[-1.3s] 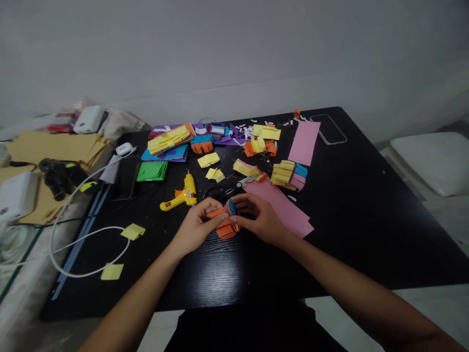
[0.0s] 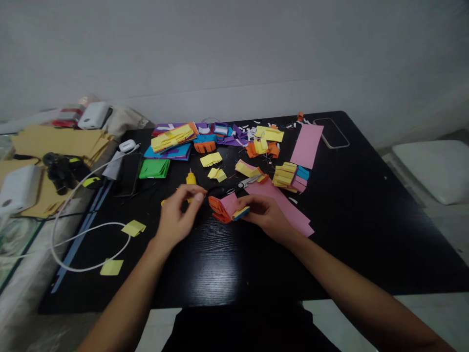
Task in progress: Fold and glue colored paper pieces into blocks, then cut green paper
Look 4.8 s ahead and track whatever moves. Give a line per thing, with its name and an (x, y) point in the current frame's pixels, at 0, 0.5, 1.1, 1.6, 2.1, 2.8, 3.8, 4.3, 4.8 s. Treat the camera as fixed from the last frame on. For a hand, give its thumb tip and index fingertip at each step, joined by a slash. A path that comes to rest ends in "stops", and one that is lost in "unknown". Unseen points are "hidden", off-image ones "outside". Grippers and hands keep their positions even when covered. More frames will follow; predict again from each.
multicolored folded paper block: (227, 208) (229, 199) (227, 203) (227, 209) (225, 209) (227, 220) (231, 209) stops
yellow hot glue gun: (191, 181) (189, 190) (178, 200) (187, 207) (190, 203) (198, 196) (191, 203) (203, 209) (205, 210)
left hand: (201, 195)/(203, 192) (186, 200)/(185, 189) (185, 207)/(190, 208) (194, 217)/(193, 219) (213, 215)/(207, 206) (221, 217)/(213, 208) (199, 210)/(202, 214) (208, 217)/(200, 223) (211, 218)/(204, 223)
right hand: (237, 216)/(240, 210) (237, 210)/(240, 205) (239, 208)/(237, 207) (234, 215)/(235, 209) (233, 218)/(235, 211) (234, 232)/(231, 225) (237, 212)/(238, 207) (238, 209)/(236, 209) (238, 209)/(235, 210)

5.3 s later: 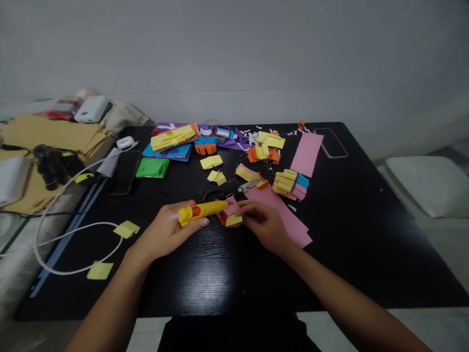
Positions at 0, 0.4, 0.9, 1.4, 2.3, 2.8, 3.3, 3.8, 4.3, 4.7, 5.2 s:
multicolored folded paper block: (232, 213) (232, 210) (235, 205) (234, 208) (228, 222) (226, 223) (229, 217) (225, 223) (230, 220) (230, 223) (230, 227)
yellow hot glue gun: (201, 210) (196, 208) (192, 204) (182, 194) (178, 197) stops
left hand: (206, 218)/(196, 226) (202, 216)/(195, 223) (198, 212)/(191, 218) (177, 204)/(173, 194) (223, 219)/(223, 219) (226, 217)/(224, 216) (226, 215)/(219, 210) (230, 216)/(220, 217) (224, 217)/(226, 218) (228, 222)/(225, 218) (227, 228)/(225, 217)
right hand: (238, 215)/(236, 215) (238, 214)/(238, 213) (241, 210)/(243, 206) (241, 208)/(248, 193) (232, 223)/(235, 212) (232, 224)/(231, 213) (235, 224)/(237, 205) (224, 246)/(224, 228) (225, 241)/(236, 220) (225, 246)/(231, 203) (225, 250)/(226, 207)

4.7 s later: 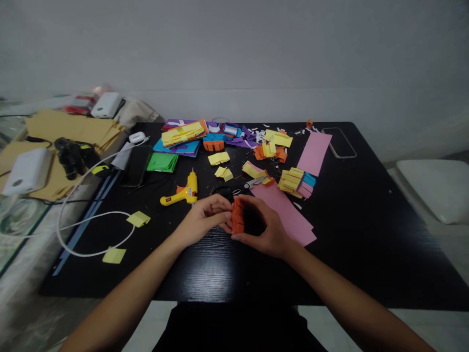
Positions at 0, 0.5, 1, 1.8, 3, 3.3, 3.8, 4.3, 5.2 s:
multicolored folded paper block: (237, 216) (237, 220) (236, 223) (235, 220) (236, 220) (236, 219) (241, 212) (246, 205) (249, 203)
yellow hot glue gun: (187, 191) (187, 191) (187, 191) (187, 191) (187, 191) (187, 191) (190, 189) (192, 183) (214, 209)
left hand: (235, 214)/(232, 211) (234, 220)/(233, 210) (234, 226)/(230, 207) (230, 217)/(227, 204) (234, 222)/(233, 206) (231, 222)/(233, 206) (184, 194)/(184, 182) (187, 195)/(187, 182) (217, 217)/(209, 221)
right hand: (232, 238)/(238, 197) (231, 241)/(234, 200) (233, 237)/(230, 207) (234, 237)/(228, 211) (235, 232)/(236, 229) (235, 233)/(238, 230) (234, 230)/(246, 218) (238, 222)/(251, 211) (242, 216)/(250, 209)

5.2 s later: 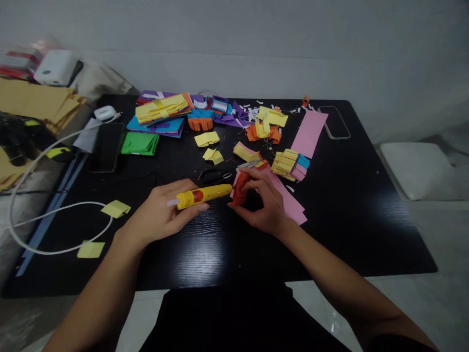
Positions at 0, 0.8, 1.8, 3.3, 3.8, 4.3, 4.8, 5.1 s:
multicolored folded paper block: (240, 188) (239, 188) (241, 191) (228, 213) (227, 219) (233, 216) stops
yellow hot glue gun: (202, 196) (202, 197) (181, 178) (177, 181) stops
left hand: (205, 204)/(196, 209) (207, 205)/(193, 212) (178, 188)/(174, 181) (228, 199)/(226, 190) (189, 183)/(187, 194) (215, 217)/(223, 206) (232, 228)/(242, 214) (228, 225)/(240, 212)
right hand: (233, 202)/(242, 194) (232, 202)/(241, 193) (234, 211)/(249, 195) (227, 204)/(231, 203) (233, 215)/(235, 211) (247, 216)/(237, 207) (243, 222)/(231, 209) (243, 222)/(231, 205)

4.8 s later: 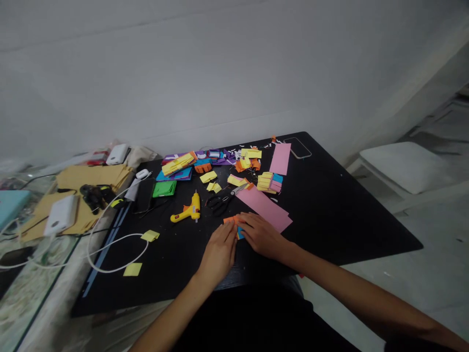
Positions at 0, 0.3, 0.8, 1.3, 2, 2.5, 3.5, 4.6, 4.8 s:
left hand: (235, 239)/(241, 225) (232, 237)/(240, 225) (232, 237)/(239, 227) (232, 225)/(236, 219) (233, 227)/(233, 223) (233, 231)/(233, 226) (234, 230)/(235, 222) (230, 228)/(234, 221) (225, 226)/(229, 219)
right hand: (243, 232)/(232, 223) (243, 233)/(233, 222) (242, 232)/(232, 222) (242, 233)/(234, 223) (250, 235)/(233, 230) (241, 245)/(234, 233) (244, 247)/(236, 241) (232, 251)/(237, 242) (236, 246)/(239, 244)

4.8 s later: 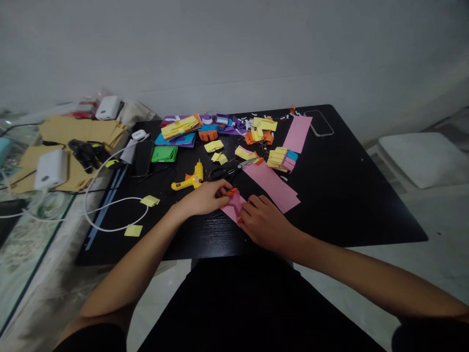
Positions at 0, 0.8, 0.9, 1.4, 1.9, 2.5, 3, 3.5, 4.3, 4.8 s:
multicolored folded paper block: (234, 206) (230, 207) (231, 206) (235, 207) (237, 208) (239, 213) (242, 216) stops
left hand: (229, 199)/(233, 192) (226, 203)/(229, 196) (225, 203)/(229, 195) (226, 205)/(228, 195) (230, 216)/(235, 199) (233, 218)/(236, 205) (238, 206)/(239, 207) (238, 204)/(239, 206) (240, 195)/(241, 202) (240, 194)/(243, 200)
right hand: (239, 220)/(242, 218) (237, 224)/(236, 216) (236, 224)/(235, 211) (244, 220)/(241, 217) (252, 210)/(250, 213) (250, 205)/(244, 198) (247, 206)/(242, 200) (247, 206)/(243, 199) (253, 199)/(244, 195) (250, 201)/(244, 196)

